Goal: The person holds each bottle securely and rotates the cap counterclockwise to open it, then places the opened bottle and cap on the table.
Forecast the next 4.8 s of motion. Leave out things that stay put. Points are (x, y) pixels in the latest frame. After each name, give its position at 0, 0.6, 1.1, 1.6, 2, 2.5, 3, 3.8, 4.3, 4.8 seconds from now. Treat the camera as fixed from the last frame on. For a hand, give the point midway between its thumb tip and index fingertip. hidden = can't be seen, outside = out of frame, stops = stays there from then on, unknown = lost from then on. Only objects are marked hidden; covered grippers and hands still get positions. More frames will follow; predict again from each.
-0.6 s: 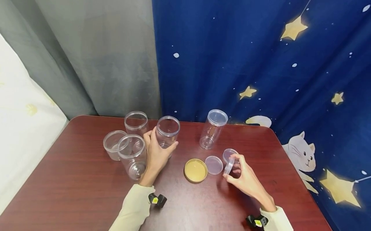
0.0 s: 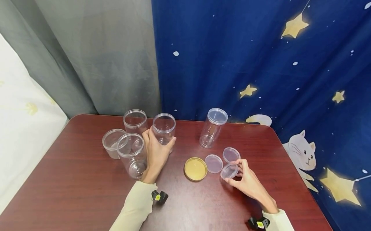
clear plastic lid: (230, 171) (231, 176) stops
left hand: (161, 132) (161, 132) (161, 129) (163, 122) (172, 119) (194, 125) (206, 128) (208, 128) stops

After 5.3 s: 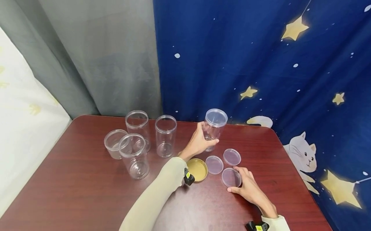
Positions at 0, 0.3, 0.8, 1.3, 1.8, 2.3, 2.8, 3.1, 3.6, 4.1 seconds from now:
tall clear plastic jar: (212, 130) (209, 131) (205, 134) (200, 136) (197, 139) (196, 140) stops
clear plastic lid: (216, 117) (214, 118) (211, 121) (203, 122) (201, 125) (199, 125) stops
left hand: (209, 132) (206, 130) (203, 136) (196, 137) (194, 140) (194, 142) stops
right hand: (228, 179) (227, 178) (227, 178) (227, 178) (233, 169) (217, 139) (197, 127) (194, 127) (194, 125) (190, 128)

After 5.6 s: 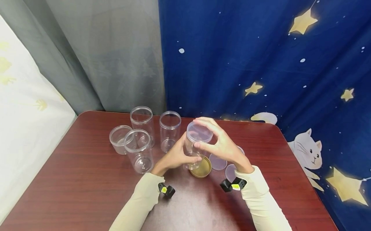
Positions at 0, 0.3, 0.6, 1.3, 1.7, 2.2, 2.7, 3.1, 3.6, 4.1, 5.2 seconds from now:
right hand: (191, 134) (194, 127) (188, 130) (188, 131) (189, 133) (192, 135) (193, 135) (193, 132) (188, 131) (189, 129) (190, 135)

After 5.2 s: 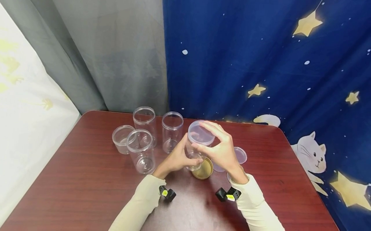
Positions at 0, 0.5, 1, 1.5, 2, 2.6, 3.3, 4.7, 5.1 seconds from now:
tall clear plastic jar: (198, 146) (197, 146) (196, 147) (196, 148) (196, 149) (196, 147) (194, 146) (188, 142) (186, 143)
clear plastic lid: (201, 132) (201, 131) (200, 133) (200, 134) (199, 135) (202, 134) (202, 134) (219, 132) (220, 135)
left hand: (197, 148) (196, 148) (197, 149) (196, 150) (196, 150) (196, 147) (194, 148) (184, 144) (182, 145)
right hand: (193, 136) (192, 134) (192, 137) (191, 138) (192, 139) (191, 137) (193, 135) (213, 131) (215, 135)

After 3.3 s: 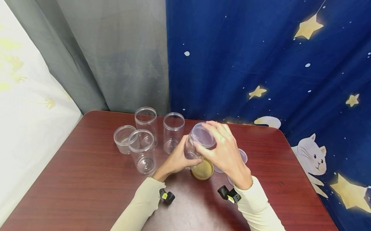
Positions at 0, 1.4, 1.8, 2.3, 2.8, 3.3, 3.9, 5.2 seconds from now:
tall clear plastic jar: (195, 146) (189, 143) (187, 144) stops
clear plastic lid: (203, 135) (220, 133) (221, 136) (218, 140) (216, 144) (214, 148) stops
left hand: (195, 149) (185, 145) (183, 145) (181, 145) (181, 146) (180, 147) (180, 148) (178, 141)
right hand: (195, 135) (214, 131) (216, 135) (216, 140) (213, 144) (212, 147) (210, 146) (209, 145)

